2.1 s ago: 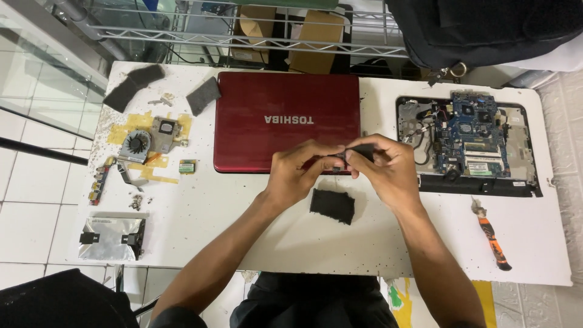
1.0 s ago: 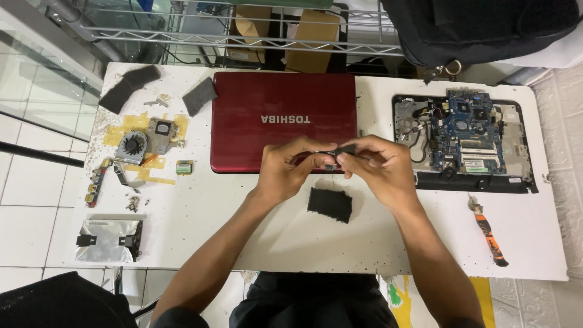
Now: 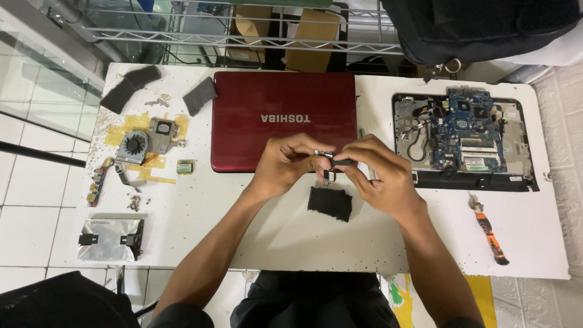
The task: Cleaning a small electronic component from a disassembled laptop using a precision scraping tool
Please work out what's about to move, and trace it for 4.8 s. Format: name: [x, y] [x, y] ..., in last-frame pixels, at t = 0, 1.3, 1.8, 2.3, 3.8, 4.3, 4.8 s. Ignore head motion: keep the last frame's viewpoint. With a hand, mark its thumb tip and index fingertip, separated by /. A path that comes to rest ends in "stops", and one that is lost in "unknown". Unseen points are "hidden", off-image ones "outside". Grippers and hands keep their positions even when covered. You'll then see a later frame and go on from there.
black sandpaper piece: [344, 162] [369, 153] [360, 149] [359, 151] [366, 158] stops
left hand: [329, 163]/[333, 146] [329, 163]/[324, 152] [334, 162]/[331, 146] [335, 160]/[333, 142] [341, 167]/[342, 147] [338, 164]/[343, 150] [337, 164]/[340, 152]
right hand: [342, 158]/[337, 157] [368, 152]/[372, 150] [348, 150]/[353, 132] [343, 146]/[344, 146] [344, 151]/[344, 150] [344, 163]/[344, 154] [345, 156]/[342, 151]

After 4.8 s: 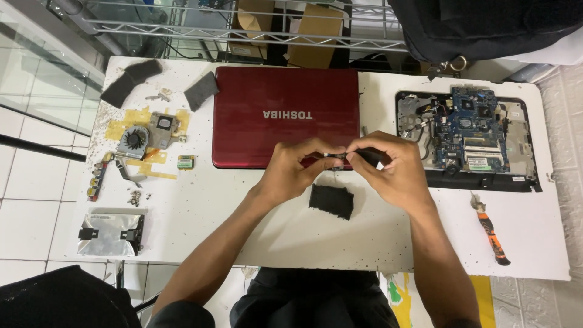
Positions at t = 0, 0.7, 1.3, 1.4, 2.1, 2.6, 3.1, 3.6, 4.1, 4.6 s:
black sandpaper piece: [367, 157] [359, 149] [357, 151] [358, 148] [356, 147] [348, 154] [353, 156] [351, 151] [349, 152] [340, 156]
left hand: [340, 161]/[343, 150] [335, 158]/[340, 141] [334, 155]/[340, 140] [336, 156]/[343, 141] [335, 157]/[341, 144] [332, 158]/[332, 141] [334, 165]/[333, 157] [333, 160]/[333, 150] [337, 167]/[340, 154] [329, 159]/[330, 142]
right hand: [348, 154]/[345, 149] [342, 158]/[347, 139] [343, 151]/[340, 146] [344, 150]/[343, 145] [340, 154]/[348, 142] [343, 153]/[335, 145] [338, 160]/[341, 153] [344, 159]/[342, 151] [341, 161]/[345, 147] [335, 156]/[328, 145]

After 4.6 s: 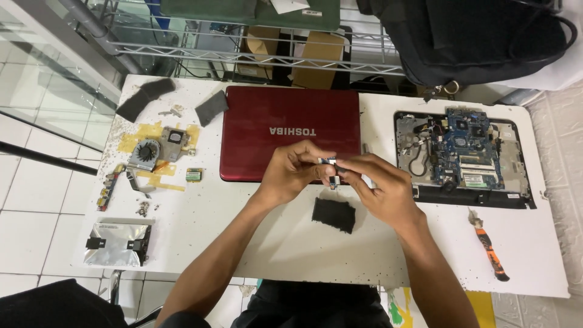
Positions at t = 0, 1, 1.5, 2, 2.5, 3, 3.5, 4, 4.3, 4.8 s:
small circuit board with ports: [332, 171] [334, 180] [334, 186] [334, 180] [337, 187] [339, 186] [342, 182] [342, 176] [346, 173] [344, 185]
black sandpaper piece: [345, 169] [357, 172] [355, 175] [349, 179] [354, 177] [355, 176] [355, 173] [363, 174] [390, 165] [393, 158]
left hand: [334, 171]/[335, 156] [336, 181]/[340, 167] [337, 184]/[342, 173] [335, 182]/[340, 165] [338, 187]/[342, 173] [341, 186]/[344, 173] [344, 181]/[348, 168] [340, 181]/[341, 167] [342, 179]/[339, 168] [336, 190]/[326, 187]
right hand: [340, 168]/[333, 159] [346, 182]/[343, 175] [341, 185]/[344, 177] [345, 179]/[344, 173] [348, 184]/[350, 179] [341, 185]/[347, 177] [354, 178]/[356, 170] [369, 177]/[373, 170] [405, 166]/[409, 160] [405, 155]/[406, 150]

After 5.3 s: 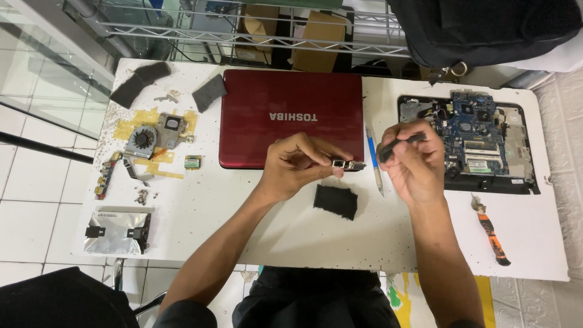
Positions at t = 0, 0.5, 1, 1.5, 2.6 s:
small circuit board with ports: [347, 165] [350, 166] [343, 179] [342, 174] [348, 143]
black sandpaper piece: [398, 145] [391, 144] [401, 138] [401, 136] [384, 146]
left hand: [338, 172]/[329, 166] [343, 174]/[334, 166] [335, 180]/[323, 175] [333, 179]/[320, 167] [346, 160]/[339, 135]
right hand: [399, 145]/[401, 137] [382, 151]/[388, 137] [391, 141]/[387, 132] [389, 137]/[389, 131] [361, 144]/[371, 144]

